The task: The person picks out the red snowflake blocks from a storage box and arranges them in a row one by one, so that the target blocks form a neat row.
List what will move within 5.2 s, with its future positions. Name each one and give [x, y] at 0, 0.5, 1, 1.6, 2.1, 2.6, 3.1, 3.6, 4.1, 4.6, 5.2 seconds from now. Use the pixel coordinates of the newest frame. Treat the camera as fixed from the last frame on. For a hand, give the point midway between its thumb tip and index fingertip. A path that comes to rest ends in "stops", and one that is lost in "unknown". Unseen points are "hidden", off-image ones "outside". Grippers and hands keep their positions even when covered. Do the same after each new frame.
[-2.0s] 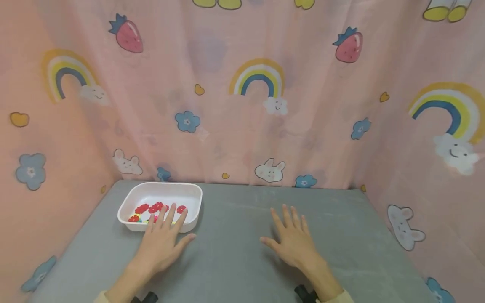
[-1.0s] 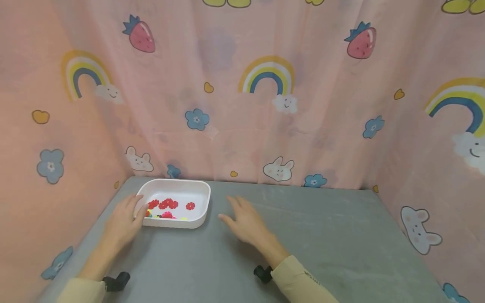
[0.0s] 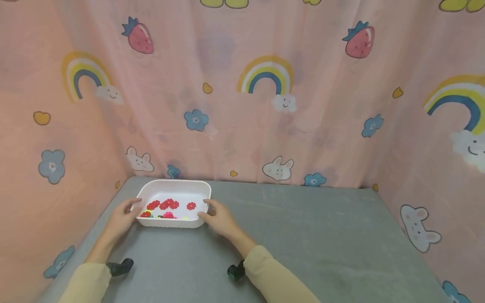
white plastic storage box: [172, 203] [182, 202] [206, 207] [221, 225] [222, 236] [222, 238] stops
red snowflake block: [191, 205] [191, 205] [191, 205] [191, 205] [191, 205] [191, 205] [191, 205] [191, 205] [236, 241] [229, 241] [223, 240]
left hand: [151, 201] [160, 202] [182, 207] [196, 225] [196, 235] [195, 236] [198, 227] [197, 230] stops
right hand: [209, 205] [221, 206] [246, 210] [262, 231] [265, 243] [270, 239] [258, 229] [245, 230] [241, 236] [239, 244] [234, 240]

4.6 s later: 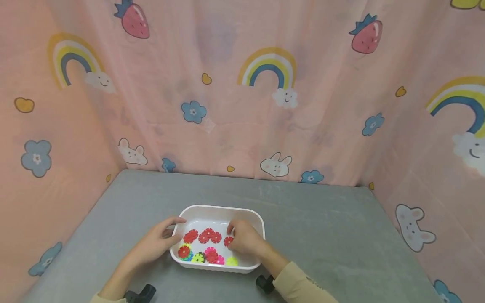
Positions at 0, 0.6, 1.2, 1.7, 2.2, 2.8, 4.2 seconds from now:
red snowflake block: [229, 242] [222, 241] [228, 232] [248, 221] [267, 208] [268, 213] hidden
right hand: [235, 241] [231, 238] [236, 230] [256, 219] [275, 206] [276, 210] [245, 218]

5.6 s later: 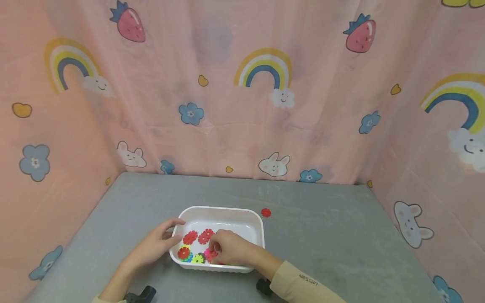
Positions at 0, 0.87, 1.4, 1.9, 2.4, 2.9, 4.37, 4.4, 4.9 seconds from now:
red snowflake block: [212, 257] [217, 241] [237, 222] [258, 211] [273, 205] [278, 211] hidden hidden [276, 213]
right hand: [218, 257] [224, 241] [244, 220] [266, 209] [281, 203] [286, 207] [256, 206] [254, 207] [224, 223]

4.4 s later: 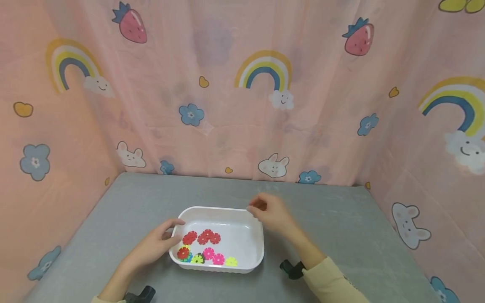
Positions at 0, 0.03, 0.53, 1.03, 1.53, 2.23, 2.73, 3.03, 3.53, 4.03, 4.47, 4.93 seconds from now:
red snowflake block: [183, 253] [183, 253] [183, 253] [183, 253] [183, 253] [184, 254] [192, 248] [200, 242] [220, 230] [249, 215] [267, 207] [278, 204]
right hand: [256, 207] [254, 208] [224, 224] [202, 239] [192, 247] [193, 251] [201, 245] [209, 240] [228, 229] [257, 214] [275, 205] [286, 202]

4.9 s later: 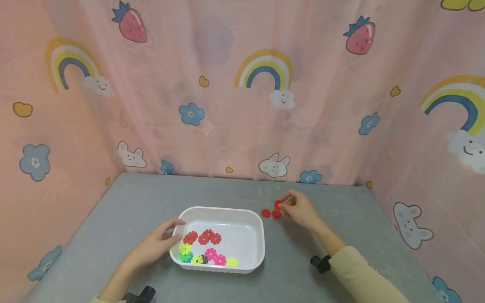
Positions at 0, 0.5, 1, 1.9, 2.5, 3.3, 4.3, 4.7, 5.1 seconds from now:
red snowflake block: [279, 205] [287, 211] [286, 216] stops
red snowflake block: [216, 238] [216, 238] [216, 238] [216, 238] [216, 238] [216, 238] [221, 238] [226, 232] [241, 221]
right hand: [287, 202] [295, 209] [296, 207] [257, 206] [231, 225] [223, 238] [228, 238] [234, 231] [249, 220]

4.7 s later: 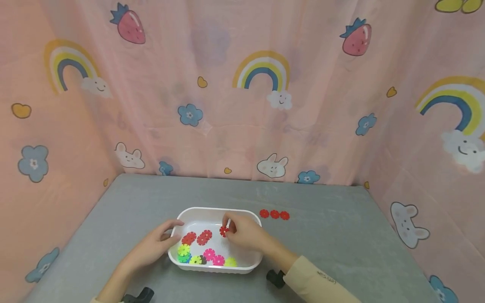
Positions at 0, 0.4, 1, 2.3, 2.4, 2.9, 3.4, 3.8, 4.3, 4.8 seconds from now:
red snowflake block: [224, 231] [240, 221] [271, 211] [294, 217] stops
right hand: [233, 231] [247, 220] [278, 211] [302, 210] [302, 209] [285, 201] [254, 210] [231, 221] [212, 235] [209, 241]

